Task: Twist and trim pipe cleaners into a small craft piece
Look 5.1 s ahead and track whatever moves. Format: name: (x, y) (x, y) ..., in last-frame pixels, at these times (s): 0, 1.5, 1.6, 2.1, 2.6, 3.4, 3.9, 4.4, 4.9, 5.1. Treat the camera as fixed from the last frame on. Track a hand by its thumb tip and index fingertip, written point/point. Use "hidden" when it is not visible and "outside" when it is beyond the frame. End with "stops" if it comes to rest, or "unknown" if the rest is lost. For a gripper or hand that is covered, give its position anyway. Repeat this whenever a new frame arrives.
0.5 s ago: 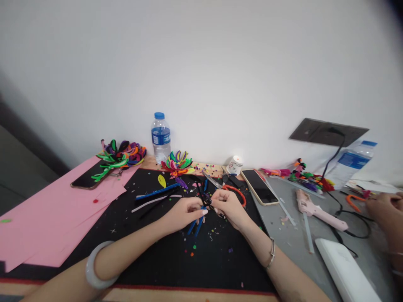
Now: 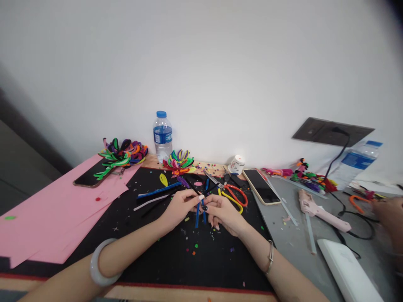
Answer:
blue and black pipe cleaner piece: (201, 207) (201, 207) (201, 207) (203, 220) (197, 197) (195, 195) (198, 195) stops
left hand: (205, 197)/(203, 203) (202, 198)/(201, 200) (203, 201)/(202, 200) (210, 215)/(202, 221) (200, 191)/(194, 200) (197, 189)/(193, 197) (198, 190)/(193, 196) (199, 193)/(194, 201) stops
right hand: (205, 206)/(205, 203) (210, 199)/(212, 206) (211, 197)/(213, 206) (210, 199)/(213, 210) (202, 218)/(207, 212) (209, 209)/(206, 212) (214, 199)/(215, 206) (218, 195)/(220, 203) (213, 198)/(214, 197) (213, 196)/(216, 200)

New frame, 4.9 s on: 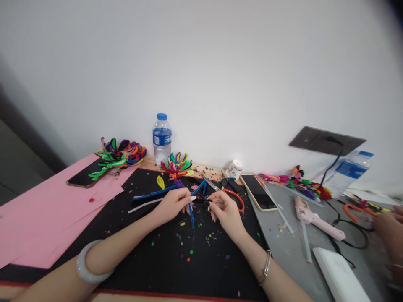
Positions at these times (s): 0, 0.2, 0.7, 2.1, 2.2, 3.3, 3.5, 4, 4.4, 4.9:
blue and black pipe cleaner piece: (196, 200) (196, 201) (197, 203) (198, 215) (198, 215) (195, 198) (196, 199) (198, 199) (202, 204) (204, 207)
left hand: (195, 197)/(189, 205) (196, 198)/(191, 205) (199, 203)/(194, 208) (202, 212)/(194, 217) (202, 212)/(194, 216) (195, 193)/(192, 201) (198, 196)/(192, 205) (197, 195)/(194, 205) (203, 205)/(198, 216) (202, 212)/(197, 227)
right hand: (210, 202)/(211, 201) (210, 200)/(213, 204) (213, 197)/(216, 203) (213, 203)/(220, 211) (213, 201)/(220, 210) (209, 206)/(208, 219) (212, 202)/(212, 217) (206, 203)/(205, 200) (207, 203)/(207, 203) (205, 204)/(208, 210)

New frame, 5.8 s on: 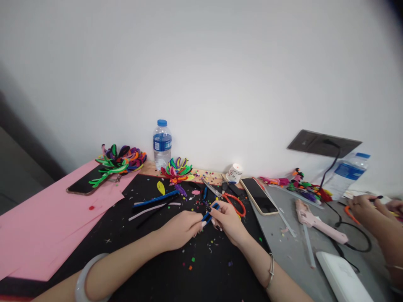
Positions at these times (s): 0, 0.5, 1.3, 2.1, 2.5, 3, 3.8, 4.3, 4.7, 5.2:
blue and black pipe cleaner piece: (208, 216) (206, 211) (206, 207) (207, 209) (207, 211) (201, 220) (202, 223) (200, 222) (201, 221) (201, 230)
left hand: (203, 222)/(199, 234) (202, 209)/(201, 216) (204, 201)/(203, 208) (205, 210)/(208, 207) (205, 210)/(205, 211) (204, 210)/(209, 232) (208, 224)/(202, 234) (205, 222)/(199, 232) (205, 222)/(199, 232) (206, 230)/(192, 237)
right hand: (209, 208)/(210, 214) (211, 205)/(215, 212) (212, 204)/(215, 213) (209, 206)/(212, 215) (212, 203)/(214, 212) (209, 212)/(213, 217) (206, 213)/(207, 213) (204, 218)/(208, 217) stops

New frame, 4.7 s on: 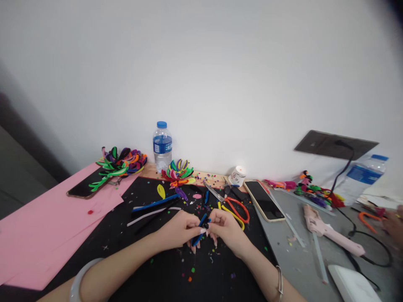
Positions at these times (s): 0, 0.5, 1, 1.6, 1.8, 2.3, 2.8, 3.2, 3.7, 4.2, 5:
blue and black pipe cleaner piece: (201, 229) (201, 238) (199, 240) (203, 236) (204, 236) (201, 238) (196, 246) (196, 228) (191, 218) (190, 211) (189, 212)
scissors with orange and yellow handles: (226, 203) (226, 203) (226, 203) (226, 203) (226, 203) (226, 203) (226, 203) (226, 203) (225, 204) (227, 204) (214, 218)
left hand: (205, 230)/(200, 240) (206, 238)/(192, 246) (209, 236)/(205, 248) (205, 234)/(200, 251) (204, 236)/(198, 250) (208, 232)/(205, 246) (208, 234)/(204, 250) (205, 218)/(203, 231) (198, 207)/(199, 219) (193, 201)/(196, 211) (193, 202)/(194, 216)
right hand: (205, 226)/(210, 226) (205, 226)/(208, 227) (203, 226)/(209, 230) (205, 224)/(212, 236) (208, 228)/(213, 237) (206, 225)/(213, 234) (208, 227)/(212, 239) (222, 208)/(221, 207) (232, 216)/(230, 202) (227, 209)/(232, 210) (212, 230)/(221, 225)

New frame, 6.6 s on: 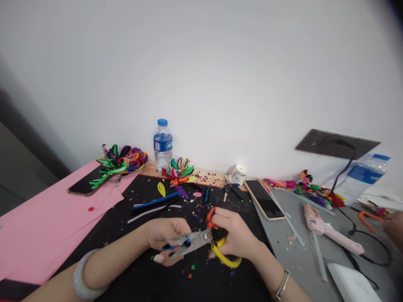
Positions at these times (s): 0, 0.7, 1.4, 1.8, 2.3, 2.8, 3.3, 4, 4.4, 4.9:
blue and black pipe cleaner piece: (178, 246) (190, 195) (189, 200) (189, 200) (188, 209) (177, 229) (181, 210) (181, 197) (188, 197) (190, 197)
scissors with orange and yellow handles: (210, 237) (218, 212) (216, 215) (216, 215) (217, 218) (211, 230) (216, 213) (214, 215) (211, 219) (210, 219)
left hand: (183, 238)/(179, 253) (188, 196)/(191, 202) (186, 200)/(189, 209) (188, 199)/(190, 210) (193, 209)/(190, 218) (182, 228)/(174, 237) (187, 206)/(183, 214) (186, 196)/(189, 193) (187, 201)/(192, 197) (189, 202)/(191, 201)
right hand: (208, 249)/(216, 233) (215, 221)/(220, 216) (213, 227)/(225, 222) (214, 226)/(226, 222) (216, 229)/(225, 223) (212, 248)/(218, 232) (215, 227)/(218, 211) (213, 222)/(224, 227) (209, 226)/(220, 232) (209, 227)/(219, 230)

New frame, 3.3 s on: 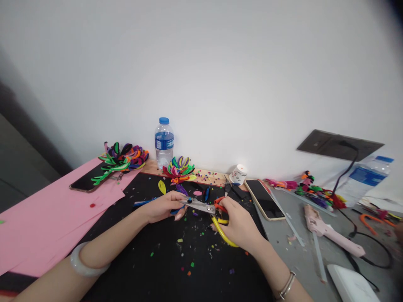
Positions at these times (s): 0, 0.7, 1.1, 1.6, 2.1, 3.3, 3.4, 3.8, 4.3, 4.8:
blue and black pipe cleaner piece: (181, 207) (182, 195) (188, 195) (190, 196) (184, 200) (180, 208) (179, 204) (180, 195) (184, 201) (184, 201)
scissors with orange and yellow handles: (215, 211) (214, 213) (211, 217) (210, 217) (210, 217) (215, 212) (215, 210) (216, 212) (208, 218) (208, 218)
left hand: (187, 204)/(183, 212) (186, 194)/(190, 191) (187, 198)/(192, 195) (190, 200)/(191, 199) (189, 199)/(192, 202) (186, 208)/(185, 215) (188, 201)/(187, 206) (187, 193)/(189, 196) (187, 199)/(189, 200) (187, 199)/(190, 198)
right hand: (214, 225)/(218, 209) (212, 221)/(223, 225) (209, 224)/(219, 231) (209, 225)/(219, 229) (208, 225)/(219, 228) (214, 230)/(216, 210) (214, 226)/(217, 208) (213, 222)/(223, 223) (205, 229)/(216, 229) (206, 226)/(216, 231)

